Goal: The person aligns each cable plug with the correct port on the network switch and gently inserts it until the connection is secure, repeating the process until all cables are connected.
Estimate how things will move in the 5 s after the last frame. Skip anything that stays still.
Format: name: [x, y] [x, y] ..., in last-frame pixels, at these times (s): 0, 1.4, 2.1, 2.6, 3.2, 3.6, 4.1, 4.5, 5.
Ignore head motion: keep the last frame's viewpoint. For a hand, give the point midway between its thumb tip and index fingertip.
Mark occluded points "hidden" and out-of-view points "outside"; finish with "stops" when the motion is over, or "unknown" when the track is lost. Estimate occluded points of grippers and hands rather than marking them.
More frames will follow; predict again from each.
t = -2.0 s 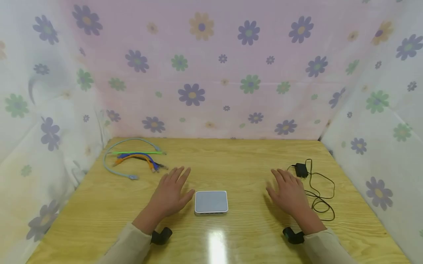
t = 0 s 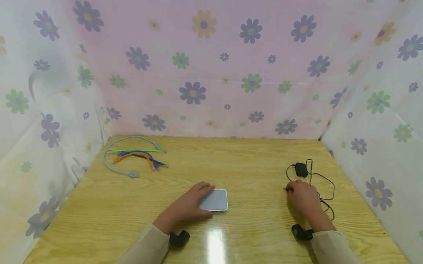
black power adapter with cord: [312, 187] [308, 190] [305, 192] [300, 194] [296, 193] stops
right hand: [283, 190] [257, 182] [244, 189] [237, 191] [230, 193] [230, 195] stops

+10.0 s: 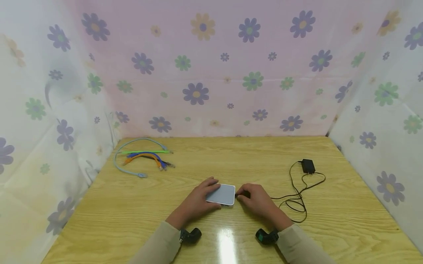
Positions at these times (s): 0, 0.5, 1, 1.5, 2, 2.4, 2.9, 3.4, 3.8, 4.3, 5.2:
white network switch: [220, 194] [221, 192] [222, 187] [224, 184] [225, 183] [229, 183] stops
black power adapter with cord: [299, 192] [299, 194] [295, 195] [289, 193] stops
left hand: [217, 195] [215, 193] [211, 187] [211, 182] [219, 185] [223, 183] [223, 182] unknown
right hand: [232, 197] [232, 198] [230, 200] [226, 201] [224, 201] [224, 190] [217, 186] stops

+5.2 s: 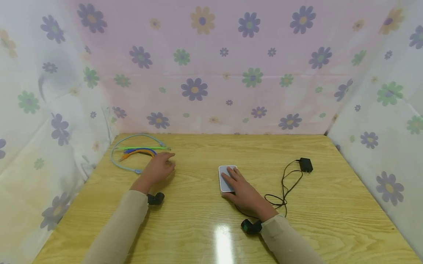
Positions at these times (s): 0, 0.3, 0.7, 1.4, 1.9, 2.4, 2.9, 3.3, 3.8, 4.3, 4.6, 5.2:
orange ethernet cable: [141, 151] [141, 151] [141, 151] [141, 151] [140, 154] [139, 156] [140, 156] [144, 156] [153, 159] [163, 167] [165, 173] [171, 182]
left hand: [171, 159] [163, 160] [157, 160] [153, 163] [155, 163] [157, 158] [160, 150] [163, 145] [173, 150] [182, 158] [185, 163] [192, 173]

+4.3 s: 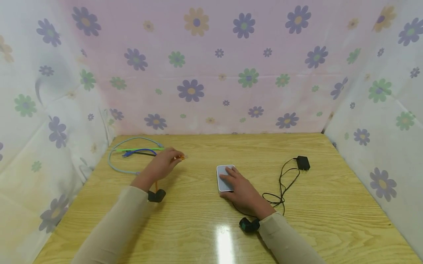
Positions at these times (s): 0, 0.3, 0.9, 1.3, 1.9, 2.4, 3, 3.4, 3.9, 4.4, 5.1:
orange ethernet cable: [160, 168] [163, 174] [169, 182] [171, 185] [177, 189] [183, 191] [187, 192] [189, 192] stops
left hand: [179, 159] [183, 164] [190, 173] [193, 176] [199, 180] [203, 184] [206, 185] [207, 185] [208, 186] stops

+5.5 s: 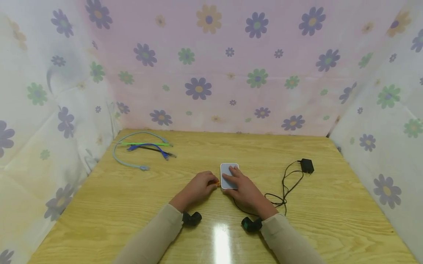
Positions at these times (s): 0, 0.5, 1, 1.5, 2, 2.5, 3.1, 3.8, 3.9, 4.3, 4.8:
left hand: [214, 184] [214, 184] [204, 174] [190, 167] [179, 163] [170, 160] [162, 156] [162, 157] [163, 158] [163, 159] [161, 154]

